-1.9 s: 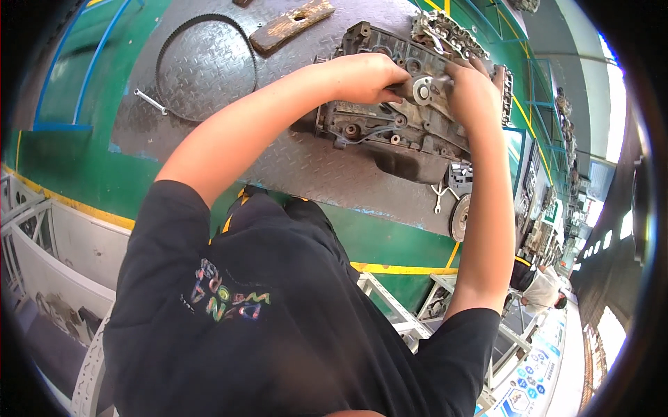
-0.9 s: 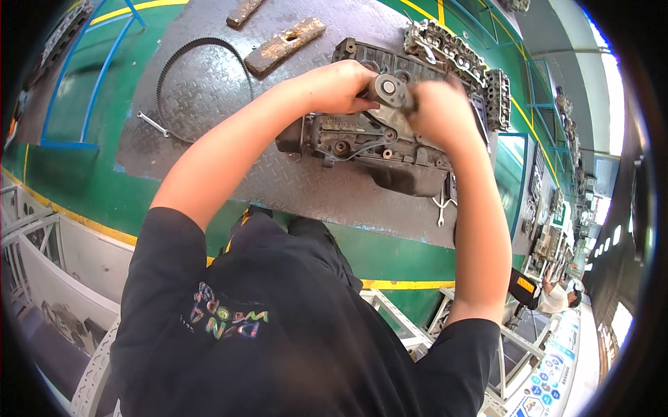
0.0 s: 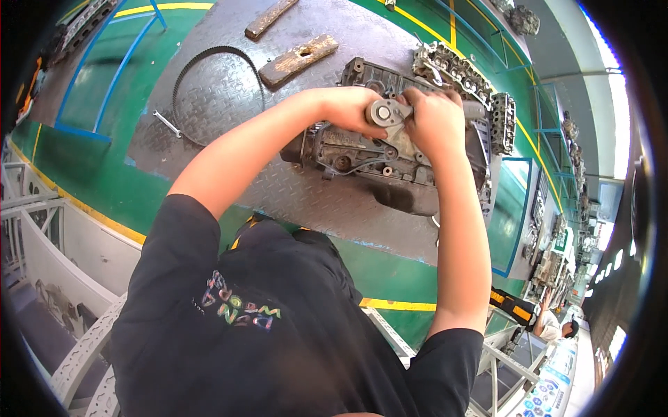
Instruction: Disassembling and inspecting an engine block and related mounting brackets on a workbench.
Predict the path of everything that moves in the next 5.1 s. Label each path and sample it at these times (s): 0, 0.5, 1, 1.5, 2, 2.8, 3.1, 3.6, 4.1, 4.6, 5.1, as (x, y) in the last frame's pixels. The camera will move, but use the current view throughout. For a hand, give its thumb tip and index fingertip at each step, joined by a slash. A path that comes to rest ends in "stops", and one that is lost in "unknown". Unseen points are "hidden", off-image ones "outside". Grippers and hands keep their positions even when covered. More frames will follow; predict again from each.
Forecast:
ratchet wrench with socket extension: (415, 109) (413, 110) (390, 147) (332, 134) (334, 132) (301, 156) (254, 208) (398, 290) (427, 243) (423, 225) (422, 234)
left hand: (380, 138)/(379, 125) (376, 135)/(373, 126) (353, 120)/(356, 102) (237, 229)/(221, 219) (221, 256)/(214, 248) (195, 191)/(199, 190) (237, 171)/(239, 167) (290, 190)/(295, 183) (212, 224)/(215, 226) (214, 253)/(214, 255) (218, 192)/(213, 193)
right hand: (412, 109)/(413, 104) (418, 119)/(426, 115) (386, 141)/(400, 142) (339, 161)/(361, 135) (346, 144)/(362, 134) (322, 189)/(338, 175) (288, 225)/(291, 209) (386, 288)/(388, 295) (417, 230)/(422, 239) (420, 217)/(422, 214) (397, 248)/(401, 247)

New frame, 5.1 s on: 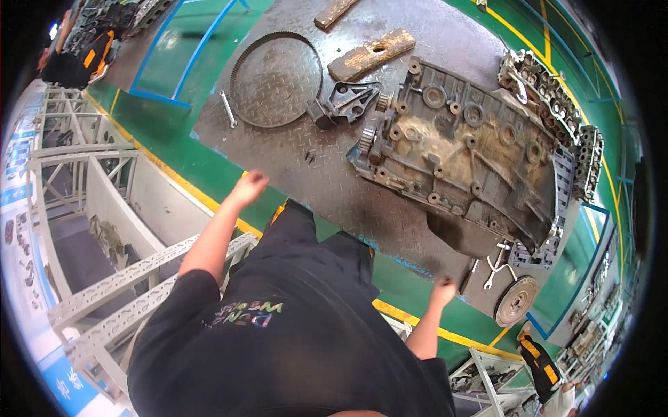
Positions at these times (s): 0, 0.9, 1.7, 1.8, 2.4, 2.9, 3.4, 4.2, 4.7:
dark triangular engine mount bracket: (344, 102) (342, 103) (292, 122) (296, 130) (289, 142) (328, 181) (331, 190) (332, 196) (332, 198)
small dark bolt: hidden hidden hidden hidden hidden hidden hidden (312, 181) (277, 118)
left hand: (268, 179)/(266, 178) (248, 156)/(251, 157) (298, 127)/(309, 120) (298, 132)/(303, 123) (288, 146)/(282, 127) (313, 176)/(315, 166) (315, 186)/(318, 178) (311, 187)/(315, 181) (278, 120)/(277, 114)
right hand: (443, 277)/(447, 277) (344, 120)/(339, 119) (300, 161)/(306, 146) (307, 164)/(314, 158) (300, 184)/(325, 171) (323, 212)/(347, 209) (325, 217)/(346, 213) (329, 222)/(343, 219) (327, 218)/(336, 220)

